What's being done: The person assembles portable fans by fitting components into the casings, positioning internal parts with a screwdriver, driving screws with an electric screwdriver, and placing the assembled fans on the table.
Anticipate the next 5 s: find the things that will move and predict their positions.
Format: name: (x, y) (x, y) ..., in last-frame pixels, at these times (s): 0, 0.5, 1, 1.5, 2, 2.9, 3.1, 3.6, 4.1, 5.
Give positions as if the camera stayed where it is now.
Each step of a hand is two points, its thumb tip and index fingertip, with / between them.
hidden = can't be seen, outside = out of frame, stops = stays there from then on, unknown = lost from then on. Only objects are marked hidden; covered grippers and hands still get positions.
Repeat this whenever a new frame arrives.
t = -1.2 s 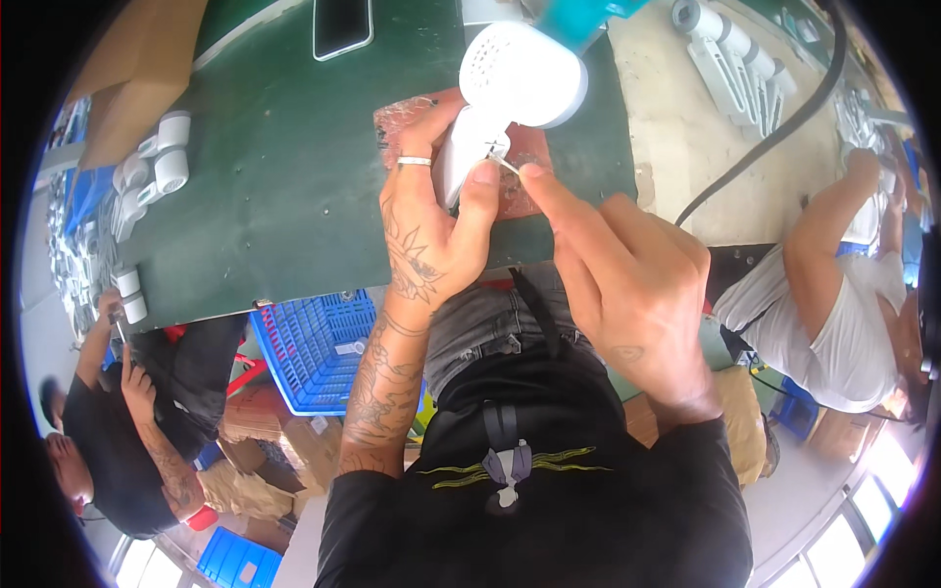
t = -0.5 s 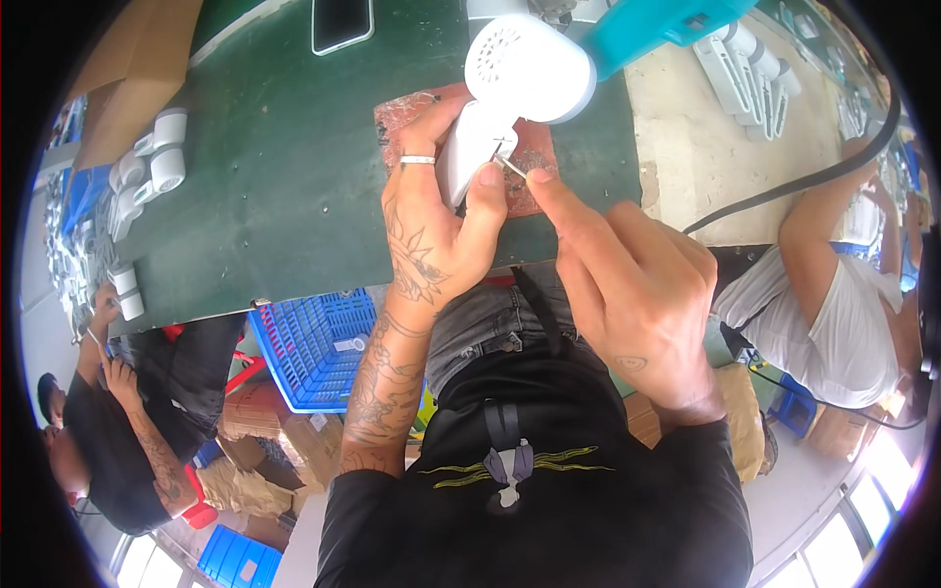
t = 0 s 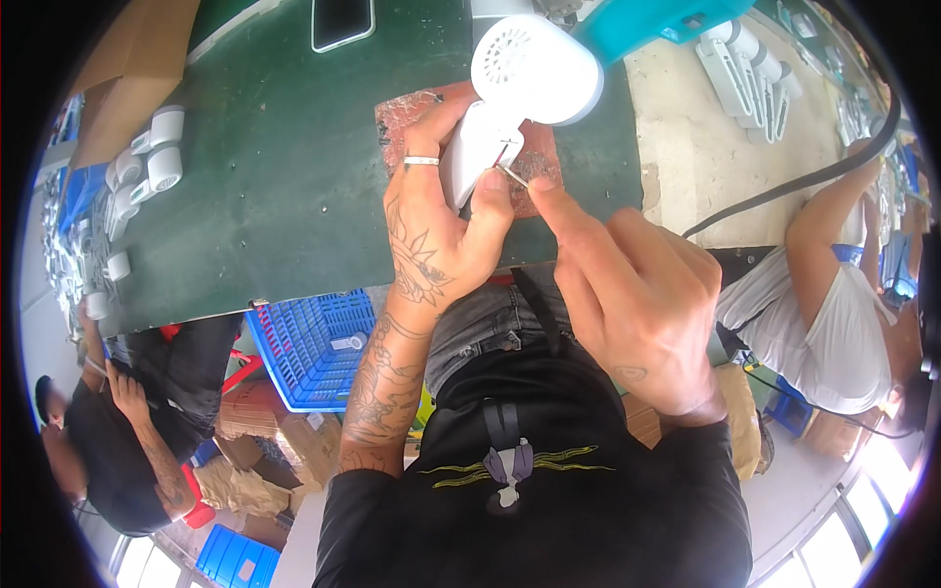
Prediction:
white portable fan: (503, 112) (507, 109) (497, 104) (457, 114) (510, 120) (558, 134) (557, 133) (557, 133) (537, 129) (703, 38)
small blue-handled screwdriver: (526, 185) (520, 175) (535, 198) (632, 150) (624, 156) (612, 168) stops
teal electric screwdriver: (662, 21) (662, 21) (662, 21) (662, 21) (690, 12) outside outside (731, 43) (701, 45) (802, 304)
left hand: (494, 167)/(460, 103) (515, 168)/(471, 99) (519, 154)/(457, 94) (455, 156)/(424, 114) (481, 153)/(480, 99) (534, 147)/(539, 100) (534, 146)/(542, 102) (533, 148)/(533, 107) (521, 148)/(520, 103) (576, 102)/(560, 60)
right hand: (581, 252)/(552, 185) (578, 238)/(539, 178) (598, 257)/(563, 205) (635, 176)/(633, 140) (596, 19)/outside outside outside (727, 47)/(599, 26) (639, 64)/(590, 63) (776, 354)/(713, 240)

